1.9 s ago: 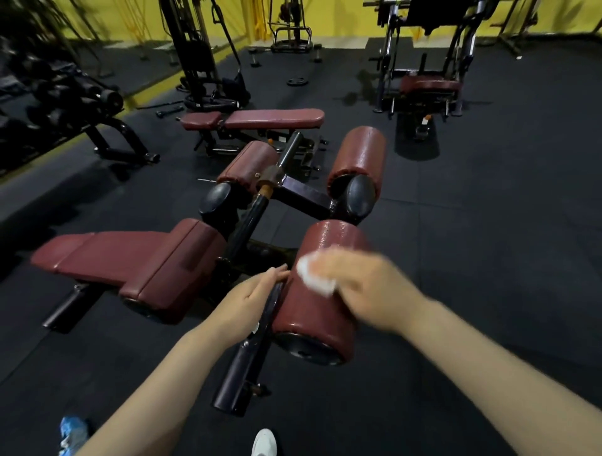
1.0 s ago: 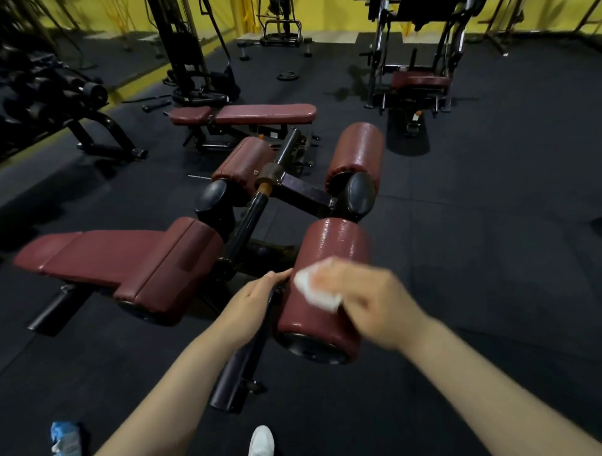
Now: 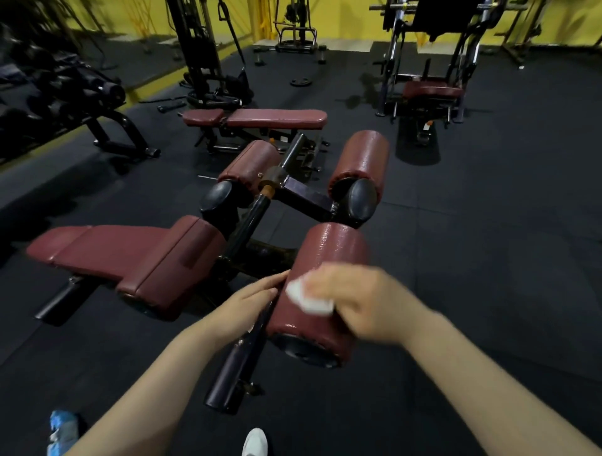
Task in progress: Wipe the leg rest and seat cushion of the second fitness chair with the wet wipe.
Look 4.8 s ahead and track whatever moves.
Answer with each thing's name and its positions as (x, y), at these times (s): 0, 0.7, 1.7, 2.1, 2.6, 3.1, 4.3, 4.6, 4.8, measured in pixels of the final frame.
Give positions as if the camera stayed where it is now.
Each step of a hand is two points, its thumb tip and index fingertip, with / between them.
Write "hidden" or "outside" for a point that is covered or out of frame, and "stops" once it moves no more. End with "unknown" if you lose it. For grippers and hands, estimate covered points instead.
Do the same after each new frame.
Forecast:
white wet wipe: (309, 294) (326, 249) (326, 271) (318, 334) (367, 347) (457, 378) (483, 203) (440, 174) (424, 156)
left hand: (274, 291)/(292, 272) (279, 297)/(295, 286) (280, 297)/(294, 281) (279, 296)/(297, 281) (281, 306)/(290, 272) (385, 347)/(407, 308) (439, 190)/(431, 164) (396, 168)/(384, 145) (378, 160)/(361, 141)
right hand: (341, 294)/(307, 289) (355, 256)/(326, 243) (355, 281)/(327, 265) (352, 338)/(318, 331) (385, 363)/(359, 335) (481, 392)/(451, 362) (491, 203)/(475, 194) (443, 170)/(434, 166) (427, 151)/(418, 149)

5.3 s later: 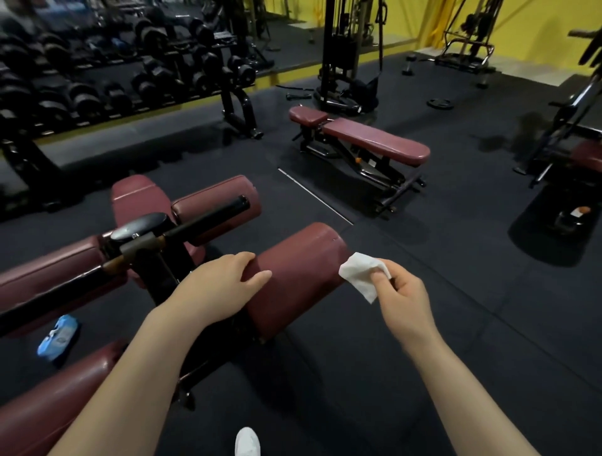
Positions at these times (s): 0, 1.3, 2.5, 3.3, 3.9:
white wet wipe: (363, 274) (238, 293) (313, 237) (320, 236) (305, 256)
left hand: (270, 269)/(254, 254) (251, 234)/(271, 241) (243, 245)/(262, 258) (249, 243)/(261, 265) (265, 245)/(271, 251)
right hand: (374, 268)/(358, 259) (262, 304)/(241, 291) (337, 250)/(321, 236) (336, 254)/(323, 236) (328, 268)/(310, 252)

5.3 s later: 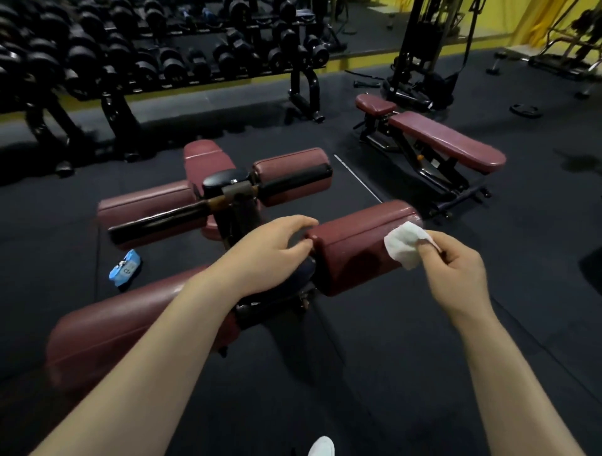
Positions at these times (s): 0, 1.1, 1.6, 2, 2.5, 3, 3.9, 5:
white wet wipe: (407, 244) outside outside (21, 255) (78, 232) (175, 187) (147, 181) (122, 189)
left hand: (308, 239)/(319, 219) outside outside outside (36, 216)/(56, 213) (104, 185)/(120, 186) (156, 177)/(170, 178) (147, 175)/(162, 181)
right hand: (421, 241)/(405, 235) outside outside (34, 252)/(16, 247) (80, 239)/(81, 224) (172, 200)/(178, 186) (149, 175)/(160, 179) (126, 206)/(118, 190)

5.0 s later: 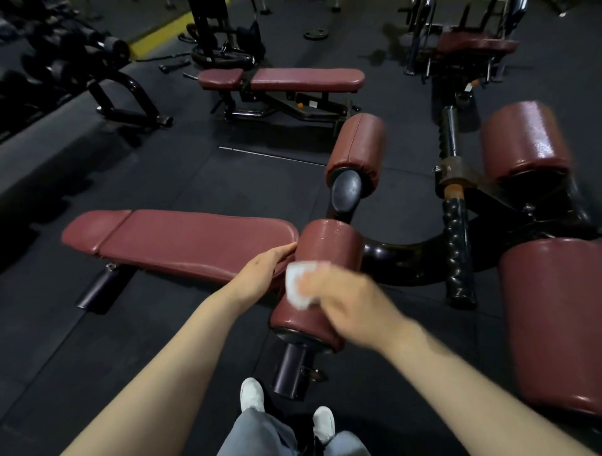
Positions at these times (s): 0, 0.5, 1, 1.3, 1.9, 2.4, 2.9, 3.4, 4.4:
white wet wipe: (300, 283) (303, 305) (292, 315) (313, 262) (291, 324) (301, 301) (295, 284) (307, 297) (304, 299)
left hand: (290, 249)/(308, 241) (273, 265)/(294, 254) (275, 264)/(299, 259) (286, 261)/(299, 243) (282, 262)/(309, 264) (276, 263)/(294, 251) (275, 271)/(303, 269) (278, 269)/(303, 265) (272, 267)/(293, 255)
right hand: (331, 293)/(303, 287) (330, 312)/(299, 304) (321, 316)/(292, 317) (333, 264)/(316, 271) (318, 320)/(291, 325) (327, 297)/(302, 298) (327, 279)/(302, 280) (334, 295)/(313, 299) (335, 307)/(311, 307)

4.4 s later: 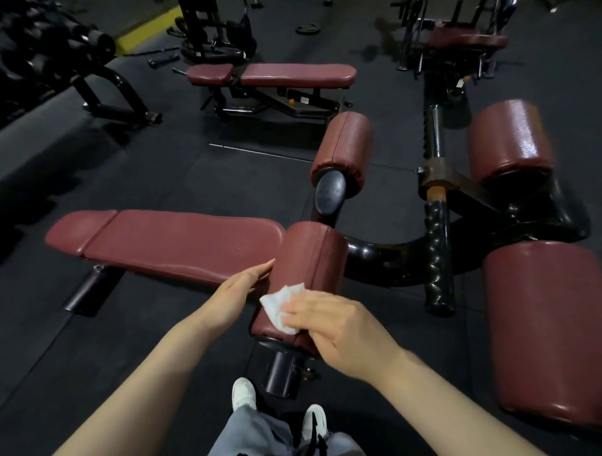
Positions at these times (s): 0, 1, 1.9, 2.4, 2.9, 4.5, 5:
white wet wipe: (282, 307) (197, 288) (122, 237) (226, 185) (331, 152) (323, 157) (321, 145)
left hand: (254, 272)/(275, 259) (182, 272)/(195, 274) (110, 222)/(113, 223) (211, 182)/(205, 182) (286, 147)/(290, 147) (297, 162)/(320, 143) (300, 168)/(320, 132)
right hand: (314, 315)/(290, 315) (213, 271)/(200, 270) (121, 231)/(131, 226) (229, 189)/(228, 178) (334, 164)/(326, 151) (322, 168)/(318, 164) (323, 143)/(322, 153)

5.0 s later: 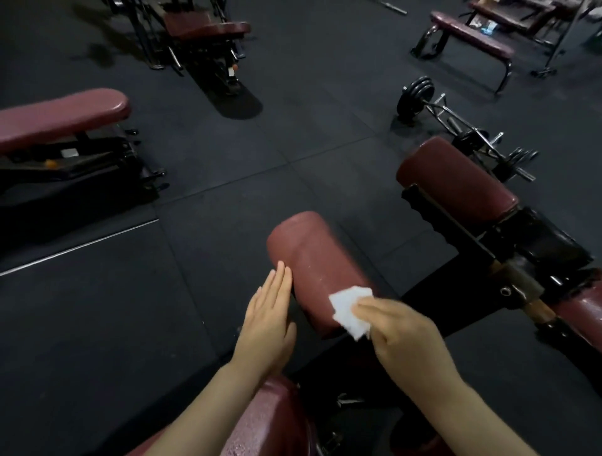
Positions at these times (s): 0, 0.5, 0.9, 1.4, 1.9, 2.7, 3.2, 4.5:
white wet wipe: (351, 310) (338, 281) (291, 220) (293, 230) (334, 281) (299, 219) (306, 248) (382, 386)
left hand: (283, 323)/(284, 266) (294, 310)/(301, 255) (277, 328)/(284, 272) (282, 320)/(286, 261) (289, 307)/(294, 247) (296, 299)/(298, 242) (290, 327)/(288, 279) (364, 398)/(357, 352)
right hand: (365, 314)/(354, 316) (358, 290)/(343, 283) (304, 220)/(304, 224) (307, 239)/(298, 233) (349, 298)/(345, 296) (310, 217)/(308, 220) (327, 254)/(314, 248) (401, 382)/(388, 371)

